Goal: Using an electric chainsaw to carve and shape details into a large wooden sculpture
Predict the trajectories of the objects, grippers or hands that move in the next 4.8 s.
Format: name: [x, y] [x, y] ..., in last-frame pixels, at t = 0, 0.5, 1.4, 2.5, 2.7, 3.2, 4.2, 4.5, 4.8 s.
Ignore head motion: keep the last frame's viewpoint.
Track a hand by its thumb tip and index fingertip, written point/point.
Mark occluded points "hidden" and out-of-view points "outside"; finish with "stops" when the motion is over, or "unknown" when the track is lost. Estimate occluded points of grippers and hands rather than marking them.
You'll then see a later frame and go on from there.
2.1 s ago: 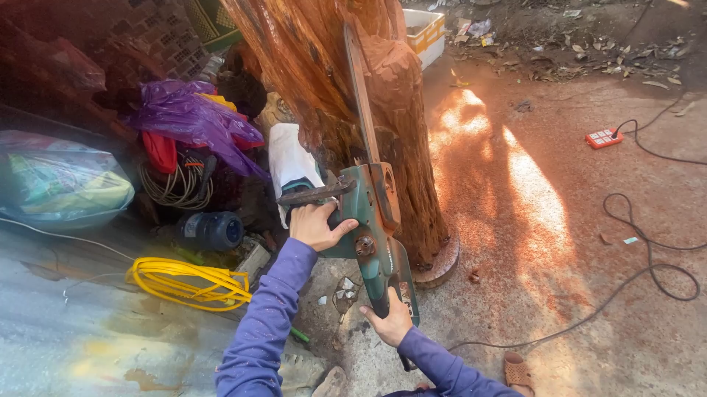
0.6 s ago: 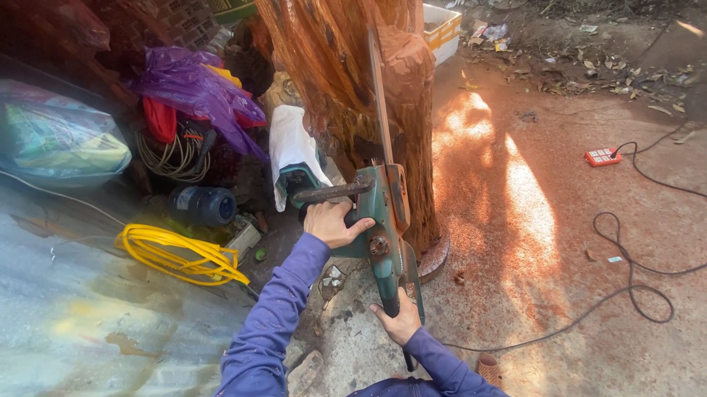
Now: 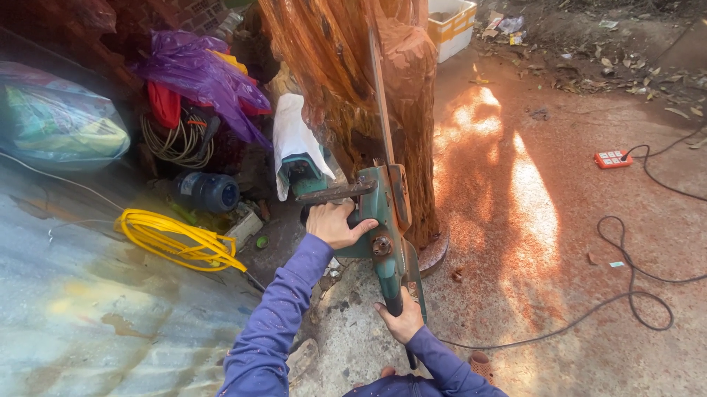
teal electric chainsaw: [380, 204] [384, 207] [389, 211] [449, 217] [494, 202] [526, 189] [560, 87] [558, 43] [548, 40]
left hand: [373, 222]/[348, 215] [382, 224]/[356, 217] [388, 231]/[362, 226] [474, 241]/[442, 224] [530, 226]/[494, 226] [576, 209]/[546, 209] [558, 125]/[562, 148] [529, 96]/[543, 115] [523, 90]/[538, 108]
right hand: [377, 304]/[389, 297] [385, 306]/[395, 295] [392, 310]/[402, 300] [476, 311]/[479, 296] [537, 295]/[538, 279] [585, 267]/[590, 269] [627, 98]/[642, 108] [629, 26]/[623, 67] [613, 23]/[607, 64]

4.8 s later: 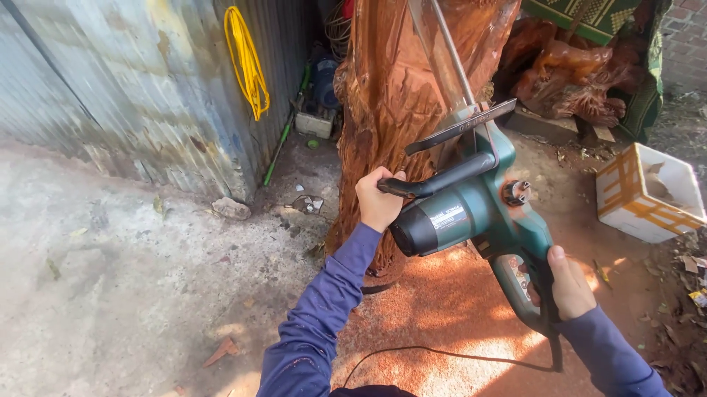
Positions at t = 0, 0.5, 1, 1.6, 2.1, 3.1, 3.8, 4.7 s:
teal electric chainsaw: [477, 176] [486, 172] [489, 169] [500, 163] [503, 162] [504, 159] [503, 158] [508, 154]
left hand: [403, 173]/[390, 193] [412, 173]/[399, 193] [419, 173]/[403, 193] [445, 197]/[416, 185] [451, 197]/[420, 188] [460, 196]/[426, 188] [461, 194]/[424, 187] [470, 192]/[429, 189]
right hand: [557, 245]/[524, 274] [565, 235]/[531, 267] [569, 235]/[533, 266] [580, 228]/[543, 260] [585, 227]/[546, 259] [584, 218]/[549, 252] [577, 217]/[546, 243] [587, 211]/[553, 242]

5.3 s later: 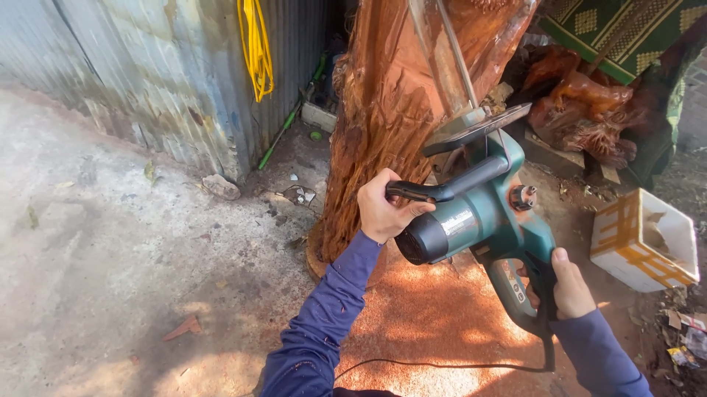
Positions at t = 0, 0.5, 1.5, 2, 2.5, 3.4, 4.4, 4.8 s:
teal electric chainsaw: [487, 174] [489, 171] [484, 162] [487, 168] [502, 161] [517, 159] [527, 157] [530, 152]
left hand: [432, 207]/[399, 197] [425, 209]/[399, 194] [412, 198]/[391, 182] [425, 202]/[393, 191] [442, 196]/[407, 190] [467, 195]/[429, 193] [483, 191]/[440, 199] [481, 191]/[440, 198]
right hand: [558, 247]/[523, 269] [566, 245]/[530, 272] [565, 242]/[533, 267] [562, 245]/[527, 261] [587, 235]/[557, 270] [611, 227]/[571, 252] [625, 213]/[584, 236] [633, 208]/[596, 235]

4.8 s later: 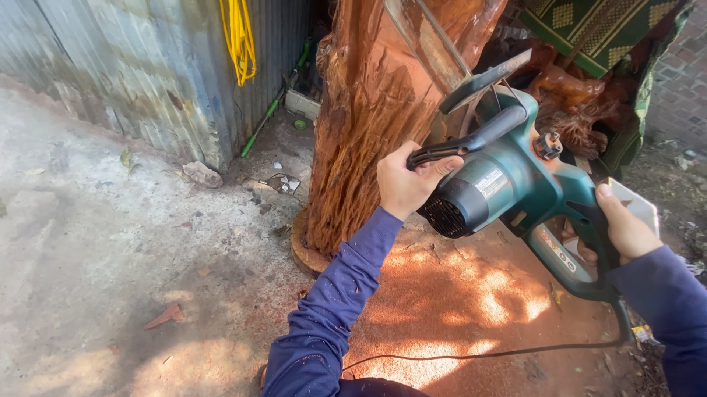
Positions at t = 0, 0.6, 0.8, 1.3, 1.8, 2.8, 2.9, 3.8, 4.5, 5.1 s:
teal electric chainsaw: [506, 130] [514, 126] [515, 123] [520, 118] [522, 116] [530, 107] [531, 109] [529, 106] stops
left hand: [459, 163]/[422, 173] [460, 157]/[430, 167] [463, 153]/[434, 165] [463, 149]/[434, 165] [469, 148]/[439, 166] [467, 135]/[446, 157] [466, 136]/[444, 158] [462, 133]/[439, 157] stops
right hand: [599, 183]/[566, 210] [610, 177]/[581, 210] [621, 173]/[583, 229] [636, 168]/[599, 217] [586, 216]/[626, 181] [635, 199]/[651, 170] [634, 200]/[654, 174] [639, 200]/[658, 167] [642, 196]/[668, 155] [649, 195]/[674, 155]

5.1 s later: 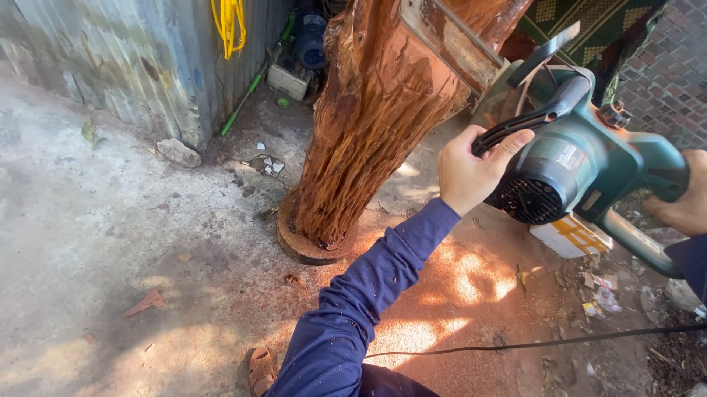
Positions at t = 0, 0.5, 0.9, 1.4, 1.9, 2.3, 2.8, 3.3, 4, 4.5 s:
teal electric chainsaw: [558, 108] [559, 104] [557, 96] [560, 91] [562, 90] [562, 93] [572, 87] [563, 129] [502, 280] [500, 298]
left hand: [526, 137]/[490, 161] [531, 133]/[493, 158] [531, 124]/[499, 147] [535, 115]/[509, 136] [537, 117]/[509, 140] [536, 117]/[514, 134] [549, 114]/[521, 133] [521, 168]/[501, 184] [436, 281]/[419, 293] [448, 297]/[434, 309]
right hand: [647, 198]/[673, 164] [647, 194]/[676, 165] [633, 179]/[664, 157] [646, 171]/[670, 146] [651, 171]/[674, 142] [647, 176]/[670, 145] [654, 164]/[675, 141] [626, 200]/[661, 168] [534, 379]/[561, 368] [519, 387]/[518, 390]

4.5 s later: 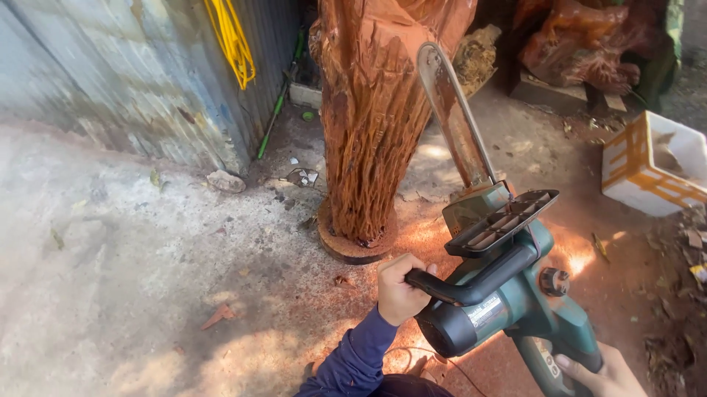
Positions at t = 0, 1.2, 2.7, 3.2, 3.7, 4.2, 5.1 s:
teal electric chainsaw: [510, 262] [608, 114] [668, 22] [663, 25] [613, 25] [619, 24] [604, 27]
left hand: [436, 266]/[424, 280] [586, 169]/[582, 170] [625, 79]/[604, 94] [617, 82]/[596, 98] [630, 91]/[600, 98] [615, 95]/[599, 105] [620, 95]/[591, 103]
right hand: [557, 358]/[559, 361] [657, 167]/[688, 133] unknown

